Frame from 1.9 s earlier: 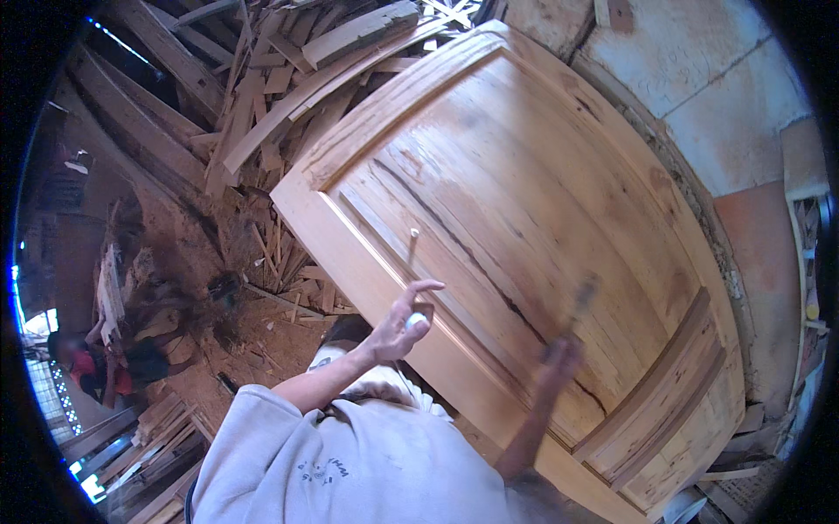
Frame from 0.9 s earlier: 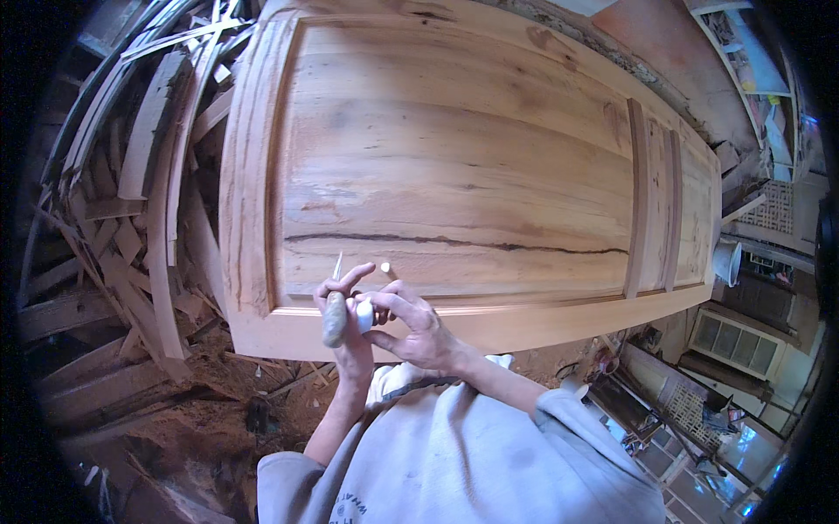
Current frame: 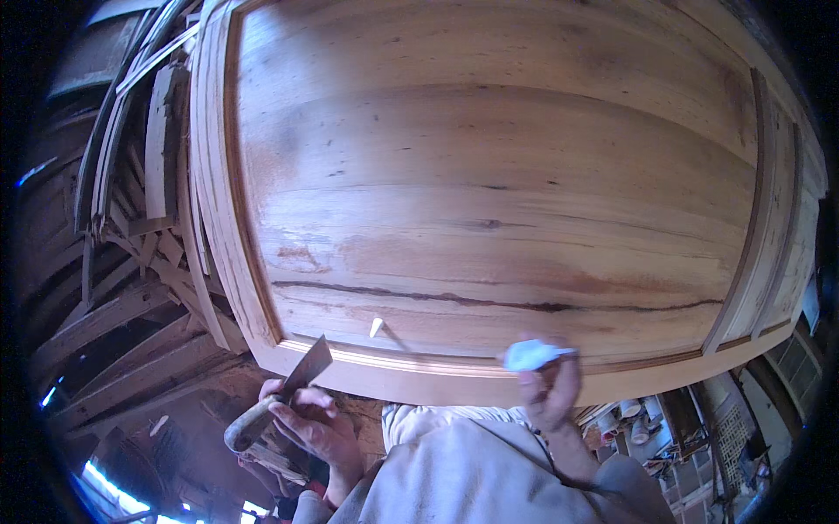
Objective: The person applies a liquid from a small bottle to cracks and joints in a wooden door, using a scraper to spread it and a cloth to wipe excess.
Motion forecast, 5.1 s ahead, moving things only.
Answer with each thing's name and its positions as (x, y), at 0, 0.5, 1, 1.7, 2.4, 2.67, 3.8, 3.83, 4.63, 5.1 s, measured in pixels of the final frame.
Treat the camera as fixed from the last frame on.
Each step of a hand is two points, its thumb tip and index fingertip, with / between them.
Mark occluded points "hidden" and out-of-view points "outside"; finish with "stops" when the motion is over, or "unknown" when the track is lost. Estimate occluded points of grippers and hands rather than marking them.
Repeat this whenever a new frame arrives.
metal scraper with wooden handle: (281, 394) (283, 403) (289, 376) (332, 375) (343, 371) stops
small white glue bottle: (532, 355) (574, 342) (578, 366) (333, 244) (297, 237) (298, 235) (293, 237) (293, 237) (294, 236) (300, 238)
left hand: (270, 412)/(282, 385) (284, 403)/(285, 387) (292, 380)/(295, 359) (360, 394)/(334, 377) (364, 386)/(345, 371) stops
right hand: (520, 373)/(536, 341) (566, 361)/(589, 321) (572, 377)/(585, 338) (329, 255)/(338, 242) (288, 245)/(304, 228) (288, 242)/(305, 227) (283, 242)/(300, 229) (283, 242)/(300, 229) (285, 242)/(301, 229) (291, 242)/(305, 229)

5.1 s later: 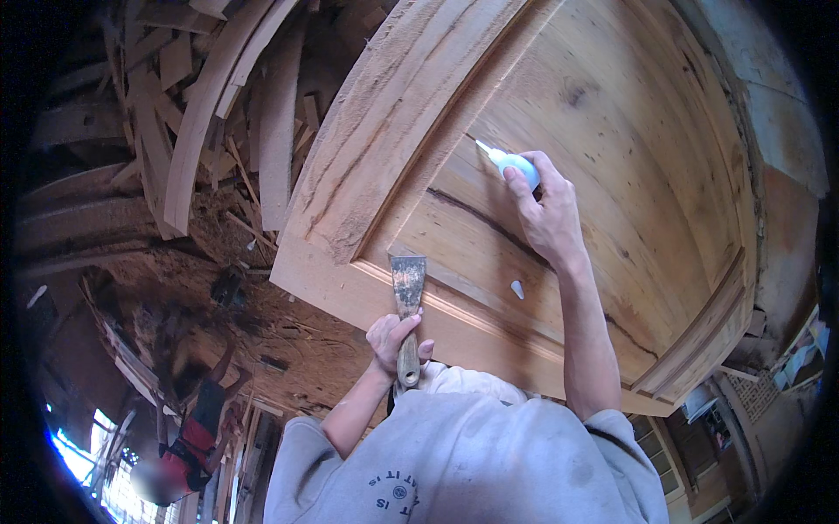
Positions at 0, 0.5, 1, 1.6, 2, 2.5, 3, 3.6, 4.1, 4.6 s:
small white glue bottle: (516, 170) (523, 178) (532, 188) (545, 203) (553, 215) (563, 230) (569, 237) (566, 216) (568, 219) (578, 229)
right hand: (513, 169)/(517, 165) (520, 177)/(523, 174) (530, 186)/(532, 183) (543, 200)/(543, 197) (551, 212)/(553, 211) (562, 226)/(564, 223) (568, 235)/(570, 231) (564, 212)/(563, 212) (568, 214)/(567, 215) (577, 223)/(575, 227)

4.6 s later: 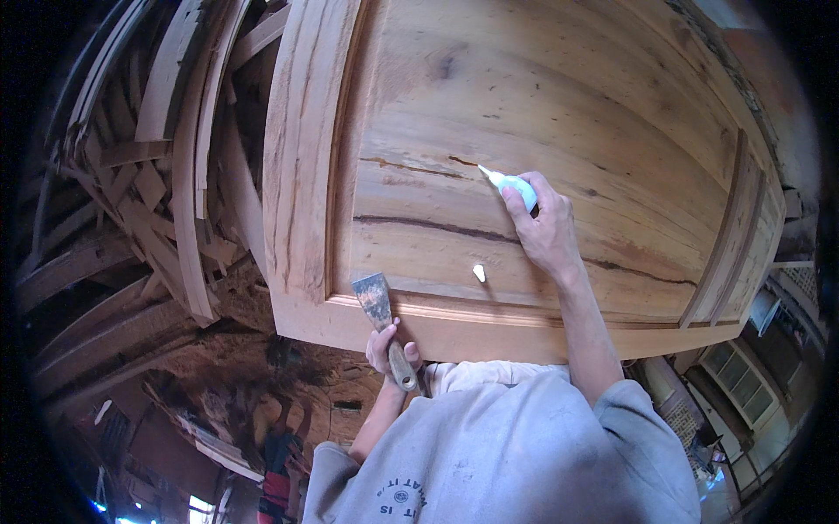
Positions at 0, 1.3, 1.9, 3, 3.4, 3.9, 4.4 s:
small white glue bottle: (515, 191) (538, 203) (555, 210) (554, 213) (561, 215) (570, 219) (582, 223)
right hand: (508, 187)/(516, 190) (532, 199)/(537, 199) (548, 205)/(553, 205) (547, 208)/(551, 211) (555, 210)/(558, 212) (564, 213)/(568, 214) (576, 218)/(579, 219)

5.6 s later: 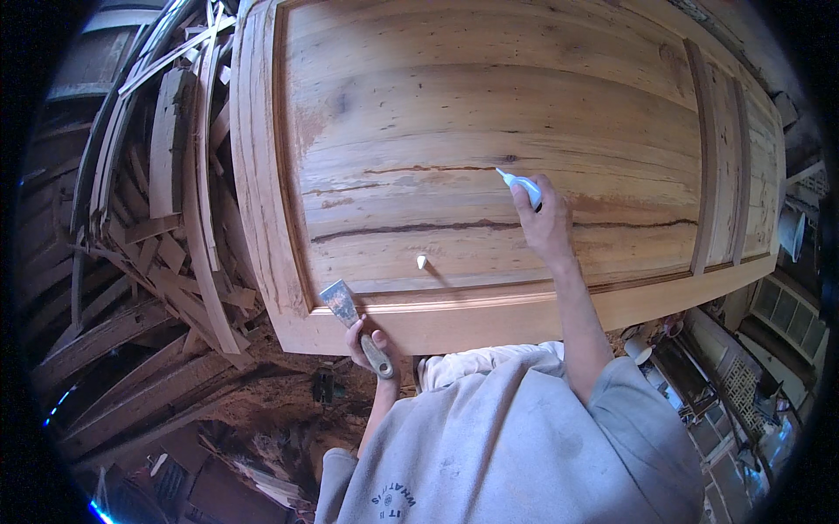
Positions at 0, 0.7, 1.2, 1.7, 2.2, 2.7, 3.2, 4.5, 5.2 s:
small white glue bottle: (526, 190) (541, 190) (535, 185) (537, 182) (547, 183) (561, 184) (569, 184) (599, 186) (625, 175)
right hand: (514, 186)/(525, 186) (531, 184)/(542, 190) (527, 185)/(538, 191) (528, 181)/(535, 179) (539, 180)/(544, 178) (554, 180)/(557, 178) (563, 182)/(565, 180) (594, 182)/(594, 183) (630, 176)/(625, 180)

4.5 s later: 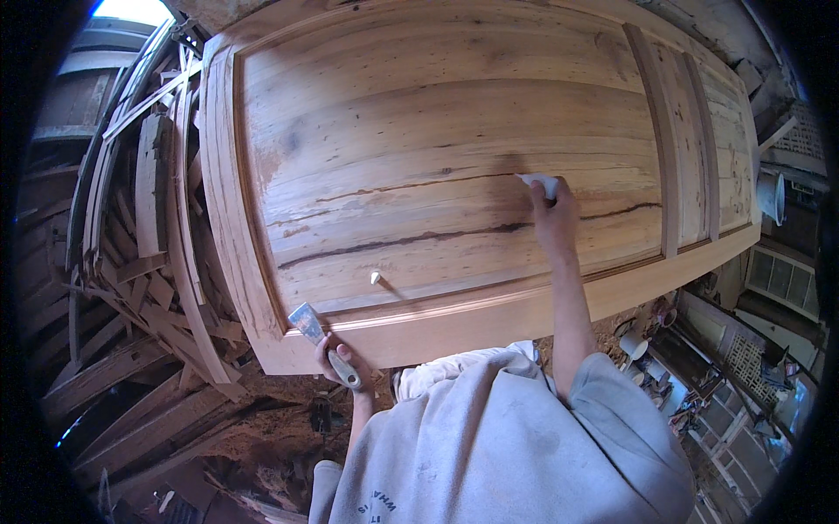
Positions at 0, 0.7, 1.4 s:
metal scraper with wooden handle: (325, 346) (319, 355) (491, 411)
small white glue bottle: (543, 185) (571, 169) (534, 151)
left hand: (339, 348)/(327, 339) (333, 357)/(317, 349) (488, 406)/(484, 406)
right hand: (536, 181)/(538, 183) (576, 170)/(573, 175) (534, 153)/(529, 154)

